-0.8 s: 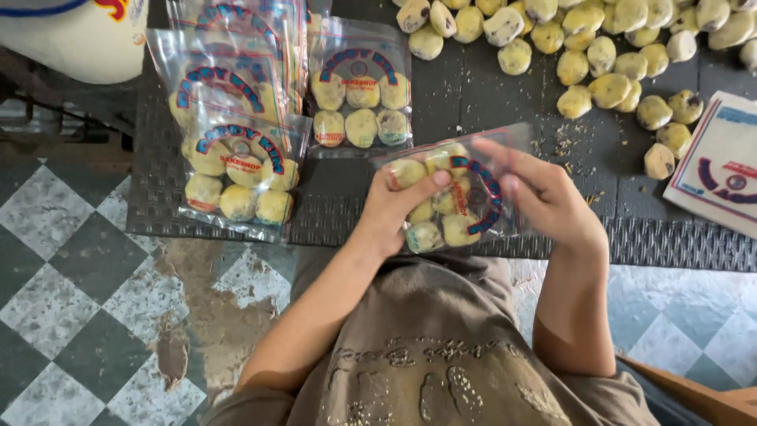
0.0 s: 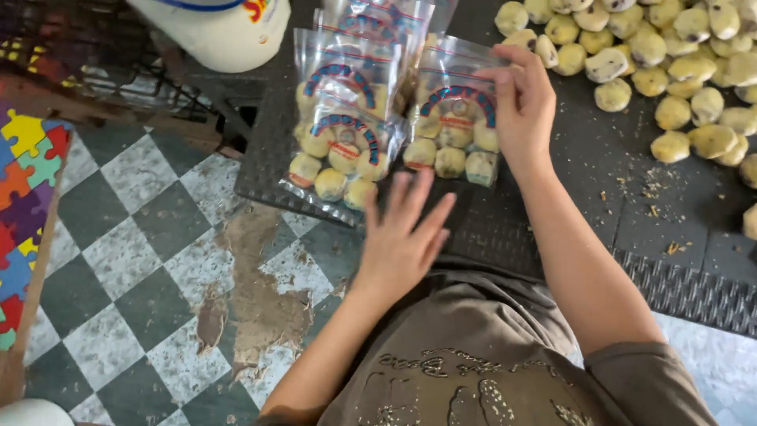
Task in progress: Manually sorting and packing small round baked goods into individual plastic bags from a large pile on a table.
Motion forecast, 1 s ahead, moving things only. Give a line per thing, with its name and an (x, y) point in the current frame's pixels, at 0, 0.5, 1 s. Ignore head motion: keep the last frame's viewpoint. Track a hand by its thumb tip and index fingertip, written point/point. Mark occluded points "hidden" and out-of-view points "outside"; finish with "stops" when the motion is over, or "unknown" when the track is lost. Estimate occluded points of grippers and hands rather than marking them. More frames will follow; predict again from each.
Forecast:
clear printed plastic bag of round pastries: (455, 121) (453, 110) (463, 95)
left hand: (446, 230)/(451, 192) (497, 187)/(486, 136) (498, 174)/(498, 122)
right hand: (504, 69)/(495, 52) (525, 65)/(527, 37) (506, 67)/(527, 24)

